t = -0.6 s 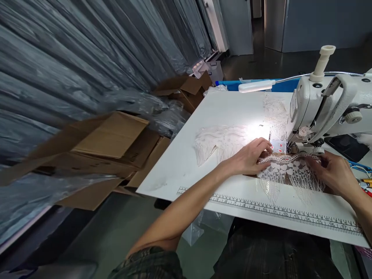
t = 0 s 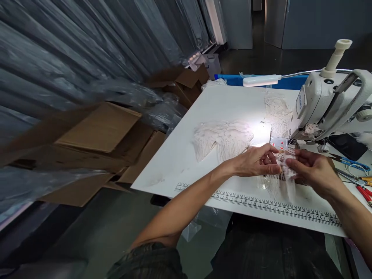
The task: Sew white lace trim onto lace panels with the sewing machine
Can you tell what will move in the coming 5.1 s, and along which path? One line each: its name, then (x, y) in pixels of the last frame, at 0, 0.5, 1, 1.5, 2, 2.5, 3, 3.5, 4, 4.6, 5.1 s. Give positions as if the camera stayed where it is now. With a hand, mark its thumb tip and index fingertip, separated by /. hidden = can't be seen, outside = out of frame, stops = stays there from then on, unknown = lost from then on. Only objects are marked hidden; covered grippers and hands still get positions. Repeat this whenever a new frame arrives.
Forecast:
white lace panel with scalloped edge: (282, 170) (271, 172) (269, 168) (269, 168) (268, 167) (267, 167) (268, 166) (270, 168) (275, 180) (276, 175) (276, 177)
left hand: (285, 171)/(280, 156) (271, 166)/(270, 153) (267, 157)/(266, 147) (268, 157)/(266, 146) (268, 157)/(265, 146) (264, 157)/(262, 144) (266, 154)/(262, 142) (271, 151)/(269, 146) (282, 168)/(280, 165) (289, 160)/(287, 147) (289, 162)/(287, 147)
right hand: (287, 157)/(284, 156) (290, 166)/(281, 157) (287, 160)/(279, 151) (294, 166)/(281, 159) (292, 173)/(279, 169) (291, 173)/(278, 169) (291, 173)/(278, 170) (292, 171)/(279, 169) (288, 170)/(281, 159) (289, 158)/(286, 147) (288, 156)/(287, 146)

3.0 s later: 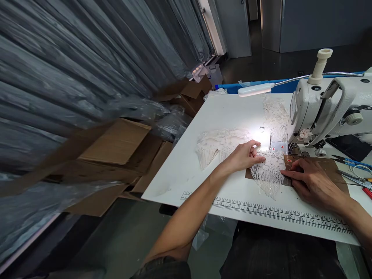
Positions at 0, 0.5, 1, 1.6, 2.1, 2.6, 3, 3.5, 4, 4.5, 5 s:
white lace panel with scalloped edge: (269, 171) (271, 173) (276, 186) (277, 180) (277, 182) (277, 181) (278, 181) (278, 180) (278, 176) (282, 179) (282, 179)
left hand: (266, 160)/(262, 147) (271, 156)/(269, 151) (283, 173)/(280, 170) (288, 165)/(287, 151) (289, 166)/(287, 151) (289, 164)/(286, 149) (289, 166)/(287, 150) (288, 161)/(287, 150) (283, 152)/(283, 148) (285, 167)/(284, 160) (284, 171)/(286, 158)
right hand: (293, 177)/(279, 174) (292, 175)/(280, 173) (287, 175)/(281, 163) (288, 162)/(286, 151) (287, 160)/(287, 150) (288, 162)/(287, 150) (289, 160)/(288, 150) (286, 160)/(288, 150) (294, 180)/(280, 174) (297, 177)/(285, 173) (299, 177)/(286, 176)

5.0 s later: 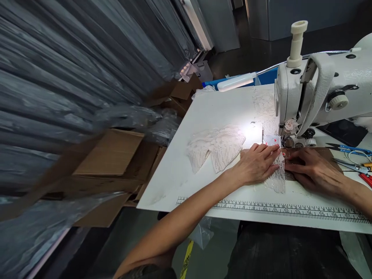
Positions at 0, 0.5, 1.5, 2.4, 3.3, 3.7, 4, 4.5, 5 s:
white lace panel with scalloped edge: (276, 174) (274, 169) (277, 171) (276, 166) (276, 165) (278, 167) (277, 166) (276, 162) (277, 156)
left hand: (277, 166)/(280, 151) (264, 170)/(279, 153) (281, 171)/(281, 151) (277, 158)/(280, 147) (278, 158)/(282, 147) (279, 158)/(279, 149) (279, 158)/(280, 150) (280, 152)/(280, 144) (278, 149)/(275, 136)
right hand: (292, 170)/(280, 170) (291, 172)/(280, 172) (292, 166)/(281, 162) (290, 163)/(278, 158) (290, 163)/(278, 157) (290, 163)/(278, 156) (290, 163)/(278, 156) (286, 159)/(281, 151) (295, 157)/(287, 144)

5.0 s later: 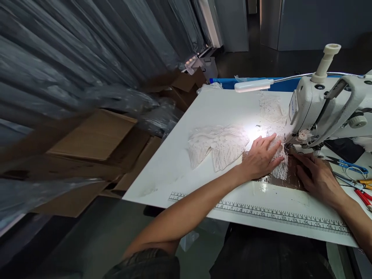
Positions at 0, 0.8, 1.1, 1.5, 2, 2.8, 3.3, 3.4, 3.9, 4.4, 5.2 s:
white lace panel with scalloped edge: (280, 163) (280, 164) (280, 164) (280, 161) (281, 160) (281, 161) (281, 159) (281, 159) (281, 158) (281, 156) (277, 149)
left hand: (282, 155)/(279, 143) (281, 166)/(278, 167) (287, 170)/(284, 164) (281, 163)/(279, 165) (281, 172)/(281, 170) (279, 169)/(281, 171) (282, 170)/(282, 172) (282, 170)/(282, 172) (282, 171)/(281, 173) (284, 170)/(279, 172) (281, 161)/(281, 164)
right hand: (298, 165)/(291, 152) (297, 170)/(289, 159) (288, 164)/(284, 165) (288, 177)/(280, 168) (290, 179)/(281, 171) (289, 184)/(281, 176) (291, 183)/(280, 175) (294, 179)/(283, 173) (294, 170)/(286, 164) (294, 169)/(285, 163) (293, 164)/(285, 155)

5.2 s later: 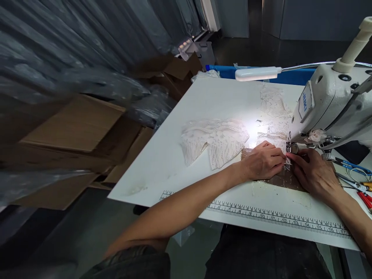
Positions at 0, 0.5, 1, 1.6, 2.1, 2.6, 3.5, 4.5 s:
left hand: (284, 161)/(283, 164) (286, 156)/(284, 159) (285, 161)/(285, 164) (287, 162)/(285, 165) (287, 164)/(283, 167) (287, 165)/(283, 166) (285, 172)/(281, 168) (284, 172)/(285, 158)
right hand: (295, 164)/(287, 154) (298, 169)/(287, 164) (295, 175)/(282, 168) (297, 176)/(281, 170) (300, 167)/(289, 156) (297, 169)/(287, 159) (296, 170)/(285, 162) (294, 165)/(285, 156)

